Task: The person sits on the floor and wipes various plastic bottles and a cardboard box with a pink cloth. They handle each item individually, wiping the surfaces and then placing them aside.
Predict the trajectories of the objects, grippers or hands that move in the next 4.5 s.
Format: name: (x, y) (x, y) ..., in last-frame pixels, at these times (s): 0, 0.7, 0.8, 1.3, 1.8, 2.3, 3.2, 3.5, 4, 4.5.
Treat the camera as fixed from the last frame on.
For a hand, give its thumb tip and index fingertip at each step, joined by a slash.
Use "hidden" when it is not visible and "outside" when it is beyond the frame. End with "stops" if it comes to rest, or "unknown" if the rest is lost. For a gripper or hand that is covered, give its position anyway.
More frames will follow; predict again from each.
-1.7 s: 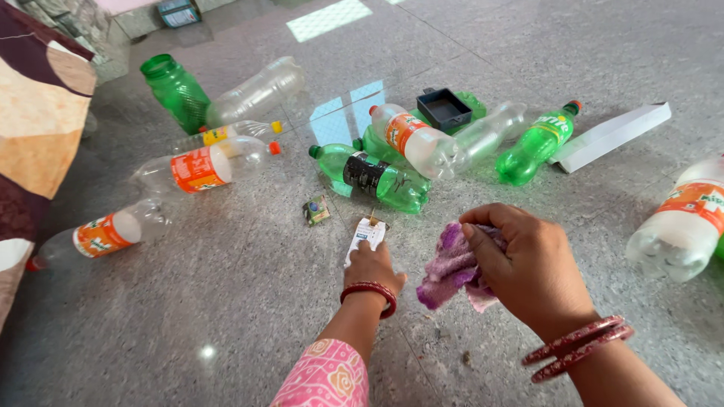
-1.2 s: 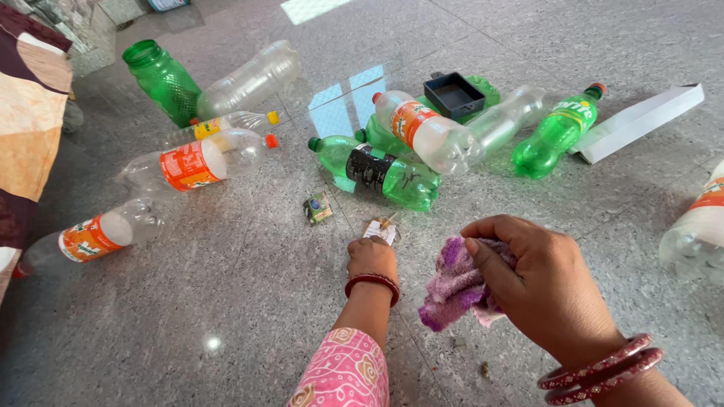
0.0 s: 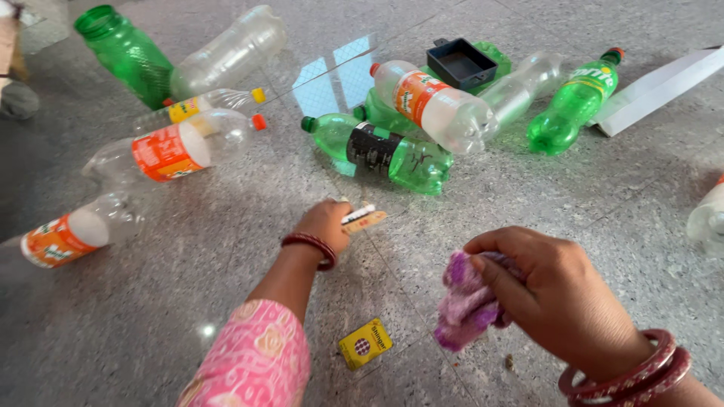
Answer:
pink cloth: (469, 300) (478, 319) (478, 320) (476, 322) (476, 322) (416, 359) hidden hidden hidden outside
bunch of brown and white paper tags: (362, 218) (421, 376) (422, 368) (417, 342) (415, 340) outside hidden hidden hidden hidden
small yellow packet: (364, 344) (392, 322) (394, 324) (397, 316) hidden hidden hidden hidden hidden hidden
left hand: (348, 228)/(349, 212) (385, 347)/(387, 333) (392, 354)/(387, 333) (392, 339)/(381, 306) (403, 345)/(382, 318) outside/(259, 336) outside outside unknown
right hand: (481, 267)/(474, 253) (484, 278)/(479, 262) (482, 278)/(480, 265) (480, 281)/(476, 269) (484, 283)/(478, 269) (420, 308)/(414, 287) unknown

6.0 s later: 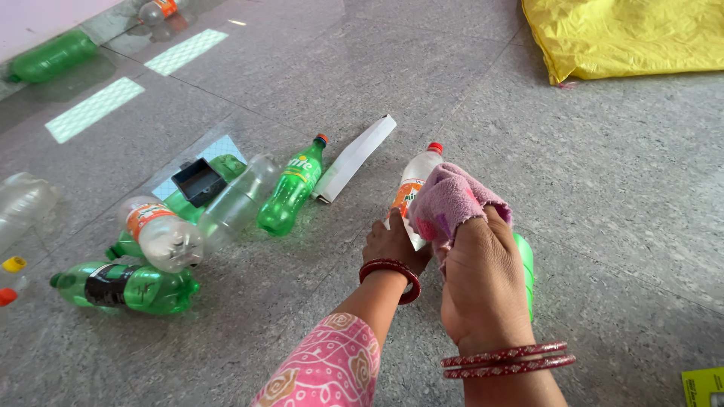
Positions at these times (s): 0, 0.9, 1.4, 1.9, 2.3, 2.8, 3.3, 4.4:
pink cloth: (455, 203) (77, 370) outside outside outside outside outside outside
clear Mirinda bottle with red cap: (415, 192) (81, 393) outside outside outside outside outside outside
left hand: (434, 250)/(394, 210) outside/(168, 358) (61, 399)/(120, 372) outside/(64, 389) outside outside outside outside
right hand: (461, 202)/(447, 183) outside/(14, 399) outside outside (101, 385)/(103, 385) outside outside/(131, 376) outside

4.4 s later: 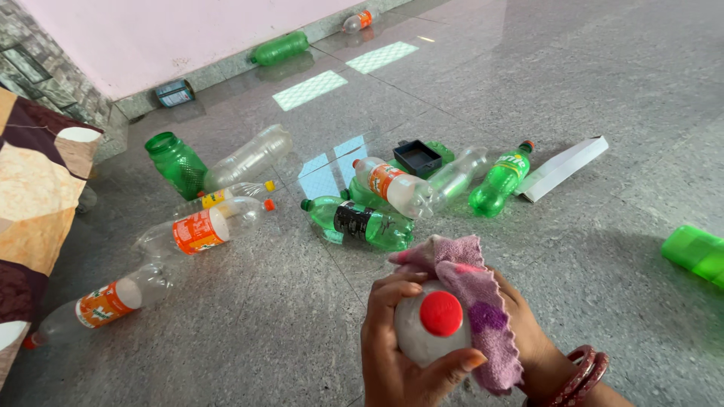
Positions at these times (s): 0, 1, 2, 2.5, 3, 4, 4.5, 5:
pink cloth: (475, 300) (470, 334) (475, 302) (488, 297) (485, 300) (452, 317) (457, 317) (483, 294)
clear Mirinda bottle with red cap: (432, 328) (417, 333) (346, 296) (356, 291) (342, 285) (319, 295) (314, 298) (293, 298)
left hand: (483, 358)/(418, 285) (378, 322)/(386, 286) (221, 302)/(246, 278) (269, 294)/(270, 262) (259, 317)/(261, 261) (289, 316)/(283, 264) (275, 334)/(272, 263) (221, 321)/(246, 261)
right hand: (441, 315)/(424, 269) (446, 323)/(428, 287) (478, 272)/(457, 251) (483, 267)/(454, 243) (499, 264)/(449, 246) (424, 333)/(427, 273) (454, 285)/(438, 272) (458, 314)/(439, 247)

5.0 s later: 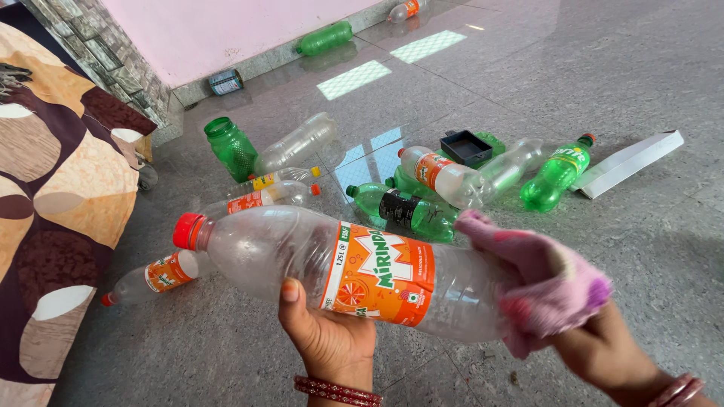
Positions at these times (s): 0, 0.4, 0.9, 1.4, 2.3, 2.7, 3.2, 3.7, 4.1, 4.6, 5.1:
pink cloth: (543, 283) (503, 308) (514, 305) (520, 306) (519, 283) (491, 313) (494, 320) (503, 314) (499, 308) (501, 320) (484, 331)
clear Mirinda bottle with red cap: (351, 271) (339, 262) (355, 257) (366, 262) (385, 292) (381, 292) (371, 292) (370, 286) (375, 291) stops
left hand: (288, 284)/(304, 235) (351, 279)/(314, 241) (408, 277)/(341, 243) (406, 283)/(357, 242) (331, 280)/(376, 256) (327, 280)/(371, 257) (320, 286)/(360, 261) (329, 279)/(362, 256) (335, 279)/(366, 259) stops
right hand: (515, 301)/(497, 233) (482, 358)/(476, 270) (476, 326)/(478, 261) (510, 291)/(484, 282) (513, 310)/(494, 253) (452, 347)/(449, 268) (456, 345)/(450, 307) (458, 353)/(459, 303) (456, 345)/(461, 296) (456, 342)/(463, 303) (463, 347)/(463, 298)

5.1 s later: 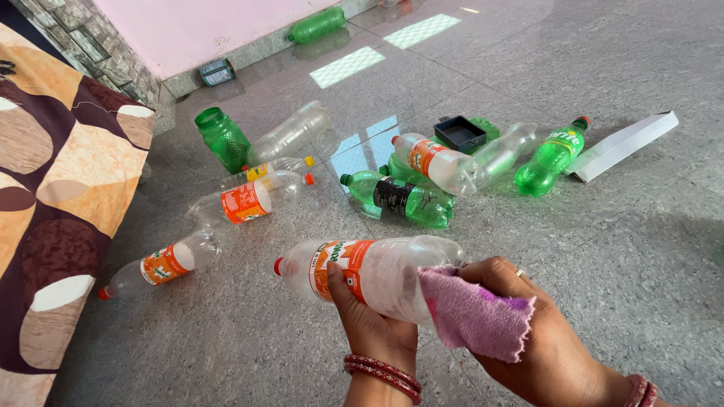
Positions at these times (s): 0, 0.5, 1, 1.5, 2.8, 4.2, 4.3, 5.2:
pink cloth: (475, 313) (474, 321) (464, 334) (471, 326) (452, 288) (464, 295) (473, 292) (479, 287)
clear Mirinda bottle with red cap: (373, 275) (365, 274) (368, 278) (372, 272) (352, 241) (368, 247) (373, 248) (420, 246)
left hand: (326, 270)/(358, 249) (314, 274)/(353, 248) (318, 276)/(359, 249) (318, 264)/(353, 236) (402, 262)/(368, 232) (409, 272)/(379, 232) (415, 280)/(386, 233) (435, 314)/(415, 235)
right hand: (455, 329)/(454, 281) (447, 341)/(439, 293) (442, 348)/(433, 293) (464, 335)/(461, 299) (453, 333)/(452, 247) (457, 327)/(464, 243) (458, 326)/(462, 244) (460, 317)/(489, 224)

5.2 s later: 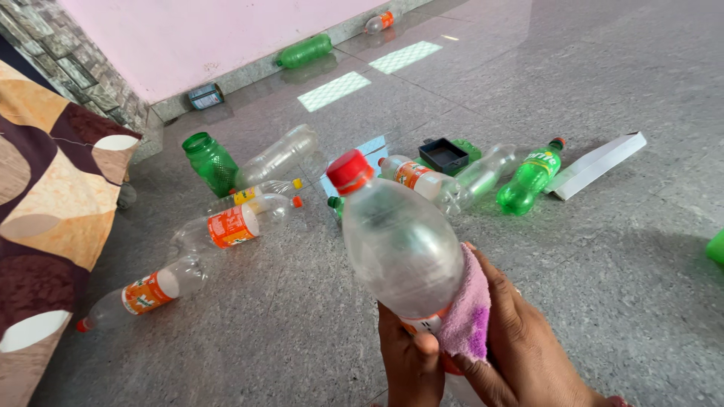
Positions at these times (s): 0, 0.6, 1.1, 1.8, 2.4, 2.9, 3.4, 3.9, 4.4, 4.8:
pink cloth: (467, 311) (501, 290) (487, 321) (505, 266) (516, 267) (548, 267) (543, 289) (517, 275) (478, 329) (499, 315)
clear Mirinda bottle with red cap: (409, 271) (450, 269) (419, 280) (447, 294) (481, 295) (481, 308) (490, 322) (471, 313) (424, 292) (450, 302)
left hand: (425, 340)/(405, 260) (461, 334)/(427, 257) (430, 314)/(425, 252) (468, 341)/(453, 249) (527, 340)/(461, 247) (511, 342)/(465, 256) (486, 317)/(488, 268) (505, 348)/(453, 265) (458, 321)/(391, 255) (472, 342)/(424, 253)
right hand: (451, 341)/(474, 248) (482, 319)/(480, 250) (452, 336)/(472, 257) (509, 285)/(482, 292) (498, 290)/(513, 228) (536, 264)/(497, 245) (545, 328)/(490, 250) (507, 298)/(496, 266) (451, 350)/(440, 286) (486, 312)/(477, 245)

